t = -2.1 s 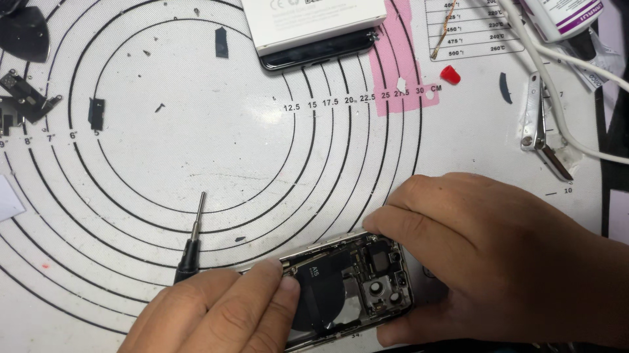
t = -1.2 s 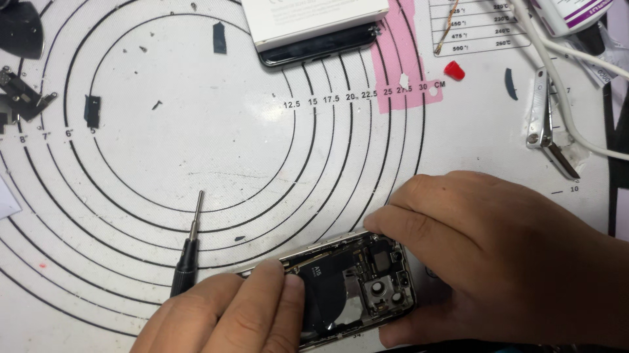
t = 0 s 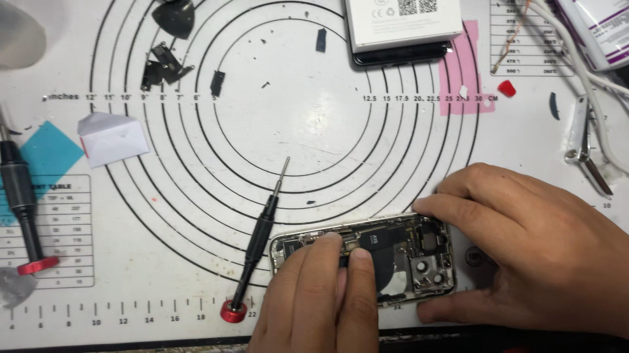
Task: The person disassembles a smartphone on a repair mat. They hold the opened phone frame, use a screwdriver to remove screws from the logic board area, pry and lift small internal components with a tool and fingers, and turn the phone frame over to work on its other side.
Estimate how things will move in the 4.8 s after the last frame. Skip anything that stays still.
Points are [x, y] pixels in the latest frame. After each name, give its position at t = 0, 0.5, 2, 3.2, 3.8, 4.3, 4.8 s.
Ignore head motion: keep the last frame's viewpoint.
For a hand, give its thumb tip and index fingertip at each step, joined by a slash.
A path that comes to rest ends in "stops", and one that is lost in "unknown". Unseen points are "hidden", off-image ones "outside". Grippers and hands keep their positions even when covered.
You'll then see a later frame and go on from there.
opened smartphone frame: [362, 263] [349, 271] [354, 274] [352, 272] [351, 278] [356, 279] [360, 275]
slim black screwdriver with red cap: [258, 238] [258, 238] [232, 266] hidden [160, 262] [170, 287] [170, 287]
left hand: [350, 276]/[360, 254] [321, 284]/[318, 253] [250, 296]/[254, 260] [262, 277]/[263, 252] [206, 282]/[198, 262] [352, 330]/[332, 269] [363, 271]/[339, 256]
right hand: [432, 315]/[422, 208] [373, 270]/[362, 231] [373, 257]/[362, 227] [374, 258]/[360, 236] [371, 259]/[370, 243] [424, 319]/[382, 225] [441, 323]/[412, 217]

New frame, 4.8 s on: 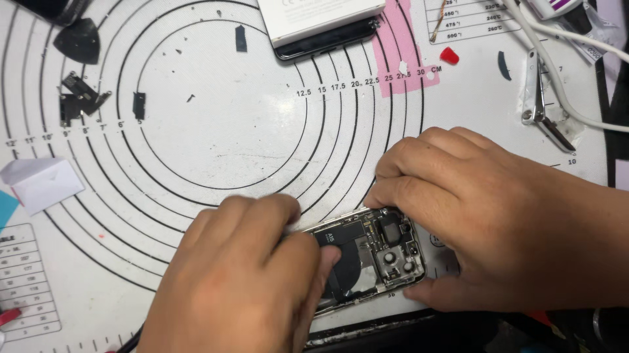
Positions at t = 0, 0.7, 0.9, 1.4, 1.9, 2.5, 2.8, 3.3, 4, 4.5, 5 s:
opened smartphone frame: [329, 265] [363, 220] [366, 218] [369, 216] [365, 216] [364, 218] [363, 216] [367, 219] [374, 218] [383, 230] hidden
left hand: [331, 261]/[305, 249] [334, 216]/[334, 212] [334, 221]/[330, 216] [348, 230]/[336, 226] [344, 207]/[338, 202] [341, 208]/[343, 196] [334, 203]/[339, 188] [341, 211]/[338, 203] [349, 219]/[351, 207] [356, 225]/[352, 218] [376, 303]/outside
right hand: [417, 298]/[373, 199] [397, 195]/[358, 108] [407, 174]/[371, 117] [395, 177]/[369, 133] [384, 179]/[363, 132] [398, 178]/[364, 118] [408, 190]/[368, 111] [394, 197]/[370, 119] [398, 185]/[372, 134] [395, 198]/[377, 150] outside

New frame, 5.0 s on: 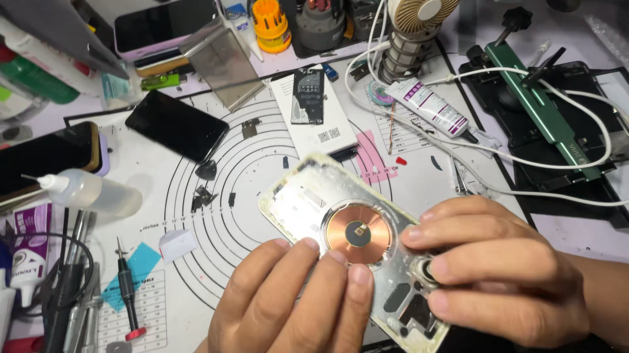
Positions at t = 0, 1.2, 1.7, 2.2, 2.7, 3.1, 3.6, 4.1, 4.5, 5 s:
opened smartphone frame: hidden [375, 265] [380, 270] [382, 279] [380, 279] stops
left hand: [350, 259]/[360, 267] [356, 253]/[354, 258] [365, 264]/[365, 268] [369, 271]/[368, 277] [376, 283]/[371, 289] [373, 282]/[367, 291] [371, 281]/[368, 287] [370, 278]/[369, 279] [371, 276]/[368, 280] [368, 277]/[370, 274]
right hand: [438, 297]/[439, 292] [406, 234]/[375, 203] [383, 239]/[363, 204] [381, 236]/[367, 213] [378, 242]/[368, 211] [376, 242]/[368, 212] [385, 245]/[367, 207] [388, 244]/[367, 212] [388, 244]/[367, 214] [386, 247]/[364, 216]

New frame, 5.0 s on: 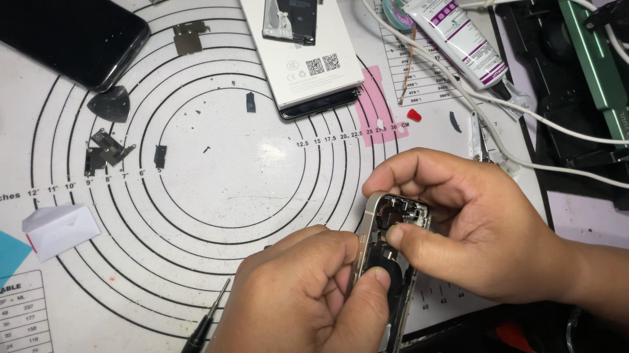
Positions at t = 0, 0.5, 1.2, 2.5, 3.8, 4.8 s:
opened smartphone frame: [387, 278] [384, 273] [387, 270] [399, 241] [402, 259] [404, 258]
left hand: [377, 282]/[376, 274] [373, 278]/[368, 275] [379, 274]/[372, 268] [387, 260]/[384, 232] [387, 274]/[390, 250] [387, 269]/[386, 253]
right hand: [399, 239]/[369, 195] [401, 233]/[370, 194] [400, 235]/[372, 202] [402, 205]/[376, 171] [404, 214]/[371, 171] [402, 213]/[366, 164]

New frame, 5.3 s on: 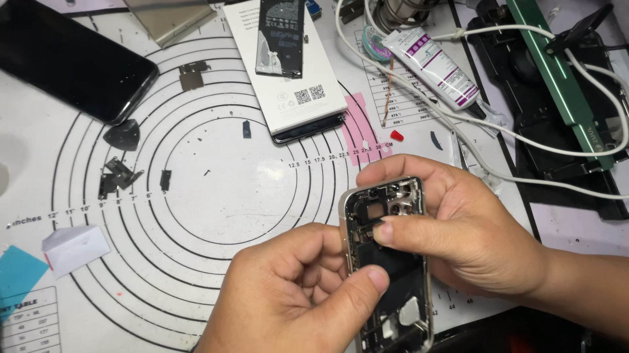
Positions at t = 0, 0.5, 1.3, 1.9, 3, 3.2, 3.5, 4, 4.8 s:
right hand: [388, 228]/[357, 184] [386, 228]/[352, 181] [391, 236]/[355, 182] [391, 227]/[362, 161] [391, 227]/[368, 170] [389, 236]/[367, 169] [389, 241]/[378, 164] [388, 236]/[379, 154] [384, 232]/[382, 159]

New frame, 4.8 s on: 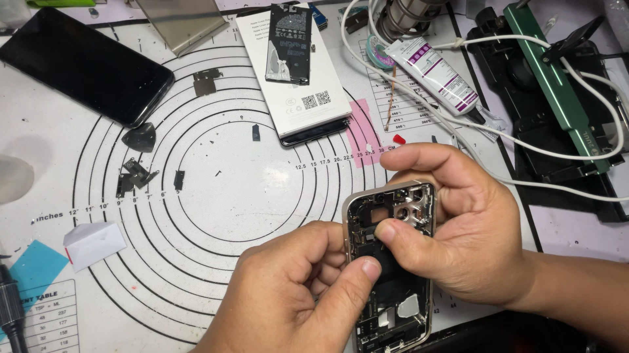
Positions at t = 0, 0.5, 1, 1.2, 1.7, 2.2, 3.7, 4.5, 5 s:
opened smartphone frame: [390, 269] [390, 264] [388, 263] [388, 262] [382, 257] [384, 269] [372, 280] stops
left hand: [368, 273]/[375, 259] [367, 268]/[374, 251] [372, 271]/[371, 257] [372, 269]/[369, 258] [358, 260]/[360, 250] [343, 254]/[337, 201] [341, 259]/[332, 228] [344, 263]/[340, 232] [347, 265]/[339, 227]
right hand: [387, 229]/[385, 161] [393, 233]/[375, 159] [389, 233]/[369, 163] [389, 233]/[366, 163] [390, 229]/[363, 163] [392, 238]/[362, 180] [380, 265]/[346, 205] [385, 265]/[351, 205] [390, 261]/[355, 199]

